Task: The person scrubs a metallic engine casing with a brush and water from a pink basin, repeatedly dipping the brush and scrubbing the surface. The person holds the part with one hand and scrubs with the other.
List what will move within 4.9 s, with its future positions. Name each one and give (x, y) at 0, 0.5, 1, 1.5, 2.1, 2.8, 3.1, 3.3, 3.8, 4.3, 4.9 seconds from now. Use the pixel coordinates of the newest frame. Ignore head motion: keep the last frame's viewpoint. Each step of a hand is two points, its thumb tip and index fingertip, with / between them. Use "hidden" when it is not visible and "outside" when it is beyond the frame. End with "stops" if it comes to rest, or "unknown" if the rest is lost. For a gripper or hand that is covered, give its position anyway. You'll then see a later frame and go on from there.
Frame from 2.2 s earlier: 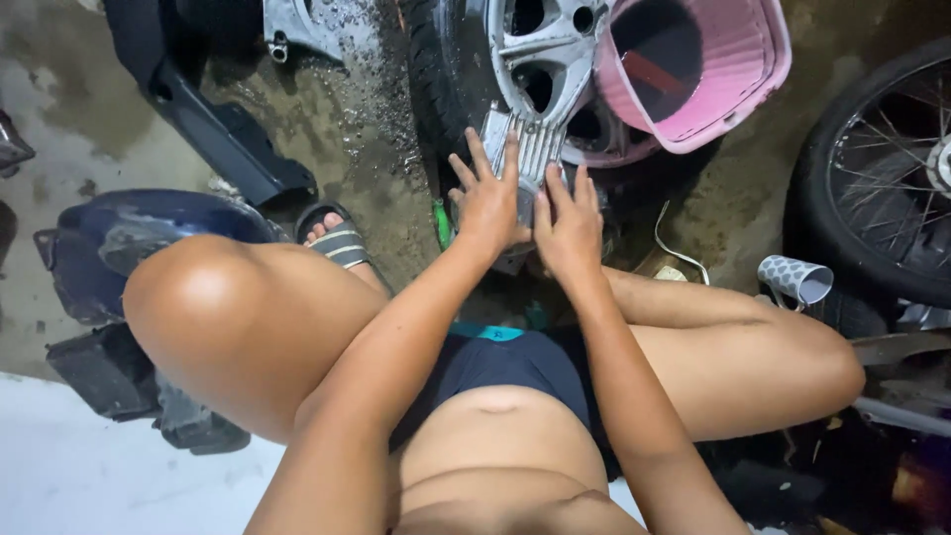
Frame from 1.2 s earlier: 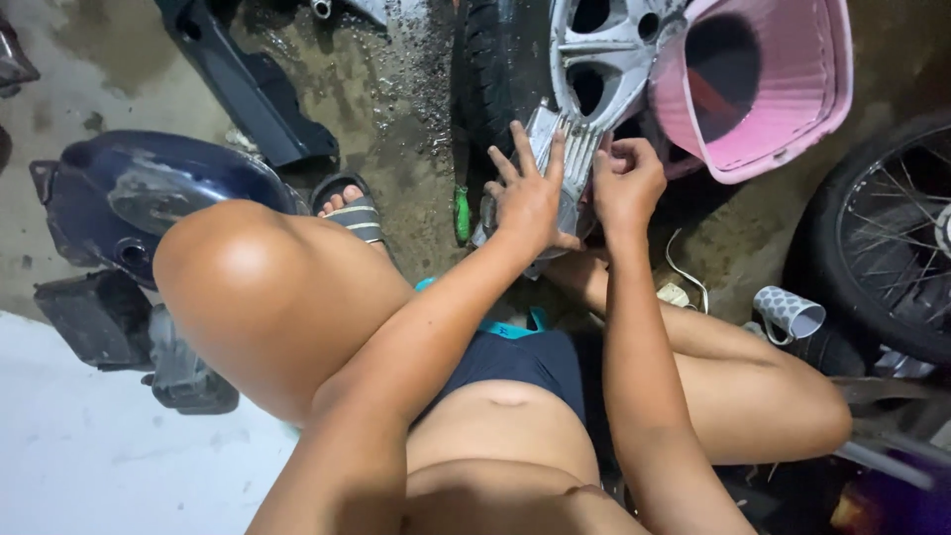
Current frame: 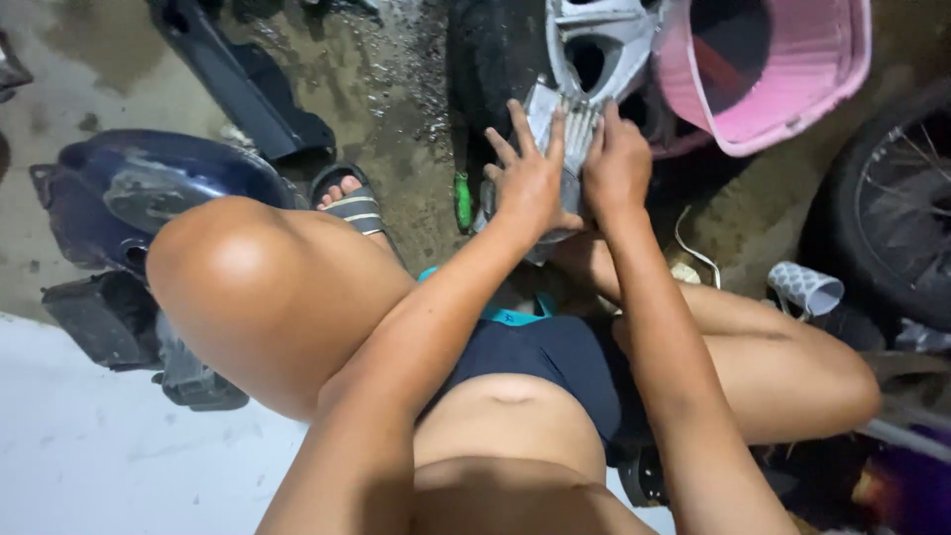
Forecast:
right hand: (597, 129)/(605, 108) (592, 160)/(607, 125) (595, 132)/(606, 101) (588, 166)/(597, 137) (596, 160)/(602, 128) (591, 164)/(601, 131) (594, 149)/(607, 112) (591, 150)/(606, 114) (595, 155)/(607, 123) (596, 149)/(603, 120) (594, 166)/(597, 143)

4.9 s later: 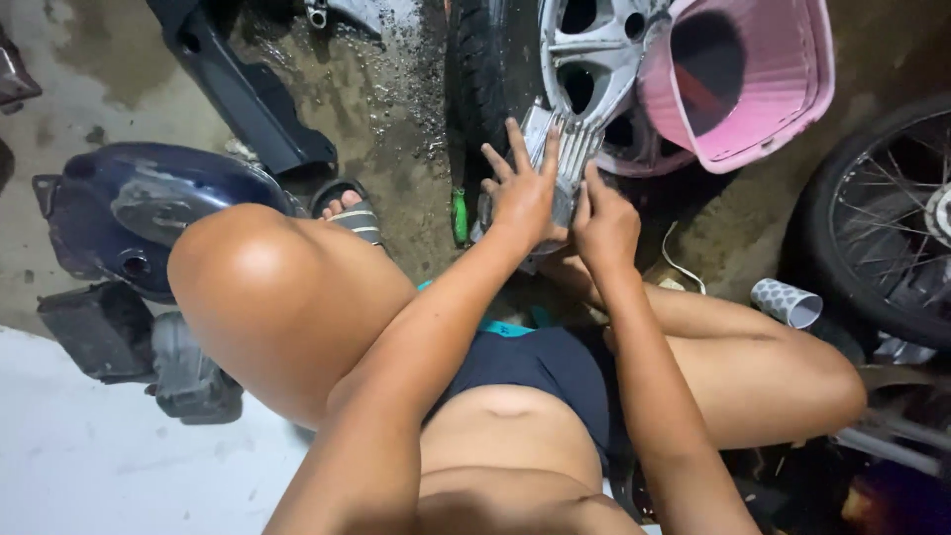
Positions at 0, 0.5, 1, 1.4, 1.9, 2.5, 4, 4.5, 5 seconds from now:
left hand: (567, 237)/(550, 125) (564, 238)/(549, 127) (561, 237)/(548, 128) (568, 237)/(548, 127) (566, 233)/(552, 126) (562, 237)/(550, 128) (553, 227)/(552, 130) (560, 232)/(553, 129) (551, 217)/(552, 127)
right hand: (584, 180)/(587, 158) (595, 170)/(589, 150) (584, 138)/(591, 117) (582, 139)/(586, 121) (580, 151)/(586, 124) (583, 148)/(589, 119) (583, 153)/(593, 125) (581, 154)/(591, 125) (581, 168)/(581, 145)

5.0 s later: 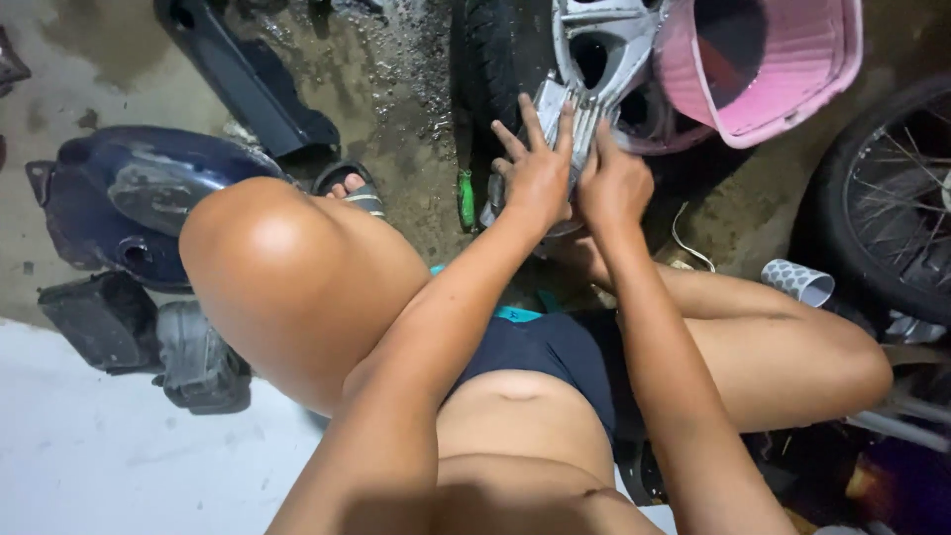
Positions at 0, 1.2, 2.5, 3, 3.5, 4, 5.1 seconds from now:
left hand: (563, 200)/(567, 105) (577, 210)/(569, 104) (585, 214)/(570, 105) (578, 210)/(570, 103) (599, 217)/(569, 101) (593, 218)/(566, 101) (574, 214)/(550, 107)
right hand: (596, 148)/(596, 124) (604, 143)/(603, 151) (610, 129)/(609, 144) (614, 121)/(611, 130) (639, 78)/(628, 98) (615, 147)/(612, 141) (598, 148)/(602, 141)

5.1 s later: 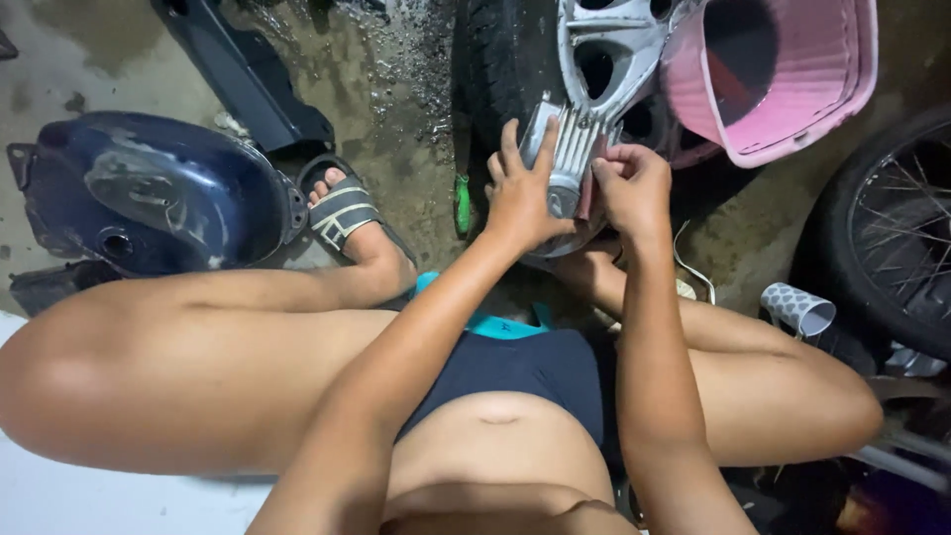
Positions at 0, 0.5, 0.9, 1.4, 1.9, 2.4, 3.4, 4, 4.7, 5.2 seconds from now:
small reddish scrubbing pad: (588, 190) (589, 187) (587, 187) (604, 164) (603, 157) (601, 161) (598, 170) hidden hidden hidden
right hand: (599, 164)/(603, 157) (593, 161)/(589, 154) (598, 158)/(582, 164) (592, 148)/(594, 145) (597, 135)/(595, 139) (605, 112)/(607, 118) (593, 153)/(588, 133) (597, 134)/(589, 111) (594, 151)/(595, 113) (587, 149)/(596, 113)

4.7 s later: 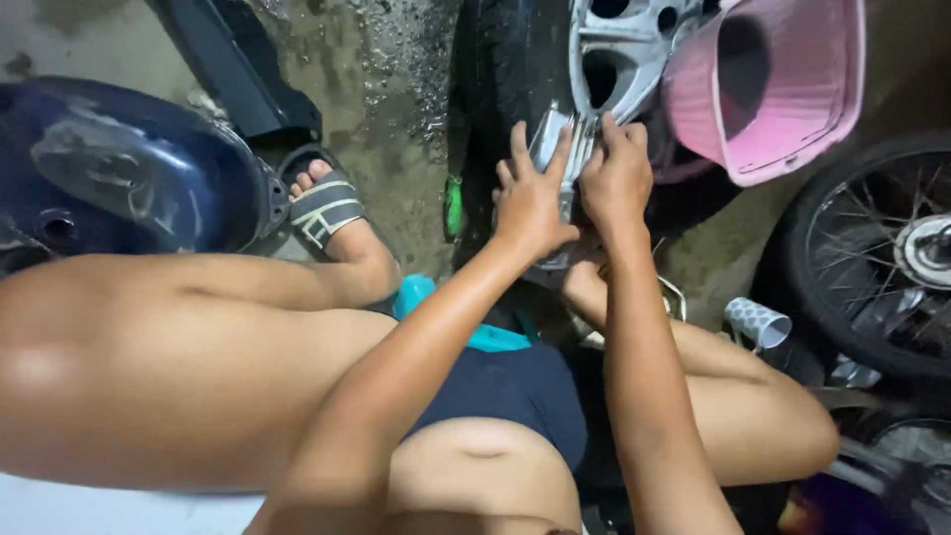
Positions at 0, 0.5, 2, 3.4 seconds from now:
right hand: (603, 148)/(606, 109) (598, 145)/(608, 109) (605, 148)/(606, 112) (587, 166)/(595, 177)

